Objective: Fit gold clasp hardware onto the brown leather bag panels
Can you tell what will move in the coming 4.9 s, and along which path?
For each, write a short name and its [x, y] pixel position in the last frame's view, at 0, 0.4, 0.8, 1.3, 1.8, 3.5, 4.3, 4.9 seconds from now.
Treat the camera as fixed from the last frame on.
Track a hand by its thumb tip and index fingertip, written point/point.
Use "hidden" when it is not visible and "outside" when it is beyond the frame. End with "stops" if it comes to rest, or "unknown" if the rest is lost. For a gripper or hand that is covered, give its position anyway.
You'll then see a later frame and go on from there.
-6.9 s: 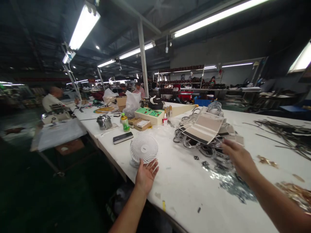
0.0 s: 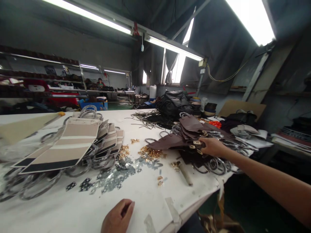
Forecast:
bunch of brown leather bag panels: [173, 142] [179, 115] hidden hidden hidden outside outside outside
gold clasp piece: [160, 178] [160, 178] [160, 178] [160, 178] [160, 178] [160, 178] [163, 186] [145, 214]
right hand: [203, 150]/[200, 146] [197, 94]/[199, 88] unknown

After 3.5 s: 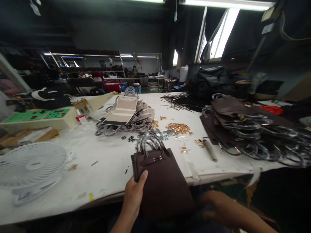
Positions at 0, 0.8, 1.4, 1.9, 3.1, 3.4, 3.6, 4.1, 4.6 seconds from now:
bunch of brown leather bag panels: [160, 183] [169, 173] [164, 173] stops
gold clasp piece: [184, 148] [185, 152] [169, 161] [164, 166] [159, 173] [160, 174] [160, 173] [159, 172] [151, 171]
left hand: [146, 173]/[146, 172] [155, 172]/[149, 161] [160, 170]/[158, 167] [148, 170]/[150, 167] [149, 168]/[151, 168] [150, 170]/[152, 170] [150, 169]/[152, 169] [151, 170]/[154, 169] [144, 165]/[144, 166]
right hand: [204, 212]/[199, 205] [185, 148]/[186, 149] [168, 158]/[169, 159] [162, 165]/[164, 167] [160, 173]/[157, 168] [159, 174]/[156, 170] [159, 174]/[156, 170] [158, 172]/[157, 167] [164, 164]/[166, 165]

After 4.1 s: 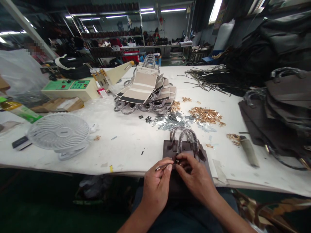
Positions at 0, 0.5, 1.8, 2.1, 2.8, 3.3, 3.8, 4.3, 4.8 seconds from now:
bunch of brown leather bag panels: [185, 170] [184, 168] [186, 170] [187, 170] [188, 170] stops
gold clasp piece: [177, 161] [170, 157] hidden hidden hidden hidden hidden hidden hidden
gold clasp piece: [209, 146] [209, 146] [202, 158] [204, 157] [207, 154] [209, 158] [207, 159] [210, 162] [206, 159]
left hand: [170, 165]/[174, 163] [162, 154]/[161, 153] [195, 150]/[196, 149] [210, 157]/[210, 153] [198, 161]/[196, 147] [197, 161]/[197, 151] [198, 162]/[198, 156] [194, 160]/[193, 155] [196, 161]/[194, 157]
right hand: [178, 166]/[176, 159] [186, 160]/[188, 160] [206, 161]/[201, 158] [196, 164]/[190, 160] [208, 157]/[206, 155] [212, 162]/[207, 156] [211, 164]/[207, 158] [213, 162]/[211, 159] [207, 163]/[205, 158]

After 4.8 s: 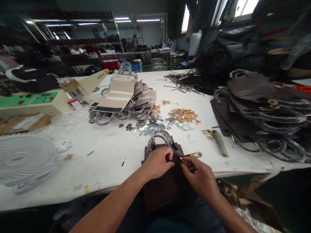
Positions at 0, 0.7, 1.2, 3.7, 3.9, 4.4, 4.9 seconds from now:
gold clasp piece: hidden hidden hidden [166, 124] [162, 161] [164, 165] [166, 166]
left hand: [172, 164]/[170, 161] [173, 166]/[173, 165] [174, 163]/[174, 165] unknown
right hand: [183, 164]/[181, 159] [183, 165]/[180, 161] [185, 168]/[184, 171] [167, 125]/[167, 125] [165, 161]/[164, 163] [167, 165]/[167, 165] [169, 168]/[171, 170]

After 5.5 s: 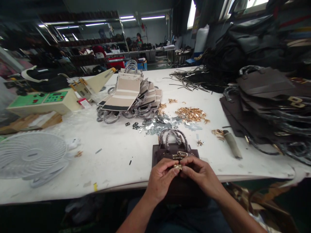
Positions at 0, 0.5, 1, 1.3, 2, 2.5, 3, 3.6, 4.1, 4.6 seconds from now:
gold clasp piece: [178, 167] [177, 167] [178, 165] [181, 163] [184, 163] [186, 161] [179, 158] stops
left hand: [178, 169]/[179, 164] [178, 169]/[180, 165] [173, 170]/[172, 156] [166, 165]/[160, 149] [163, 161]/[161, 154] [160, 156]/[169, 153] [156, 153]/[171, 152] stops
right hand: [183, 168]/[181, 168] [182, 163]/[180, 168] [182, 167]/[180, 166] [185, 166]/[184, 166] [188, 167]/[186, 162] [188, 165]/[183, 161] [183, 161]/[178, 156] [179, 159]/[171, 155] [180, 160]/[173, 156] [181, 159]/[174, 157]

